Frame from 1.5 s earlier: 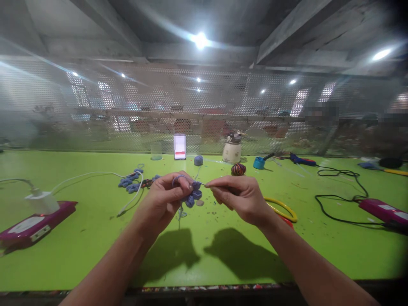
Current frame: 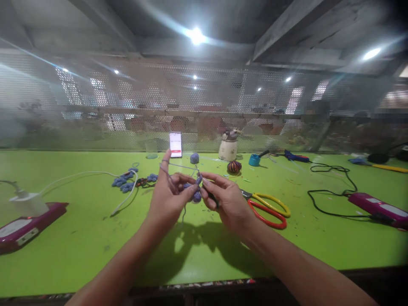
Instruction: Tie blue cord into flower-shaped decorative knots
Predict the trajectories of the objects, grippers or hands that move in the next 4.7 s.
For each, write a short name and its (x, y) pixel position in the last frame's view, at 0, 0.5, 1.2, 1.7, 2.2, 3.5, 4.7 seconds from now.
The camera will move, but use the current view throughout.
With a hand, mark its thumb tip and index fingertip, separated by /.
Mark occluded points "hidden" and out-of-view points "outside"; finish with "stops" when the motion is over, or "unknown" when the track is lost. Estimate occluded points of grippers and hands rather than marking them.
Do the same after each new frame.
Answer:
blue yarn flower piece with trailing cord: (197, 191) (195, 188) (252, 191) (264, 199) (293, 154) (198, 181) (199, 187)
thin metal crochet hook: (205, 184) (203, 177) (265, 165) (270, 174) hidden (204, 168) (201, 173)
left hand: (199, 187)/(172, 154) (189, 178)/(185, 168) (162, 178)/(159, 201) (176, 268)/(173, 281) (174, 170)/(174, 176) (86, 151)/(75, 178) (172, 158)/(175, 177)
right hand: (201, 181)/(196, 175) (208, 182)/(200, 173) (270, 180)/(258, 169) (273, 192)/(267, 177) unknown

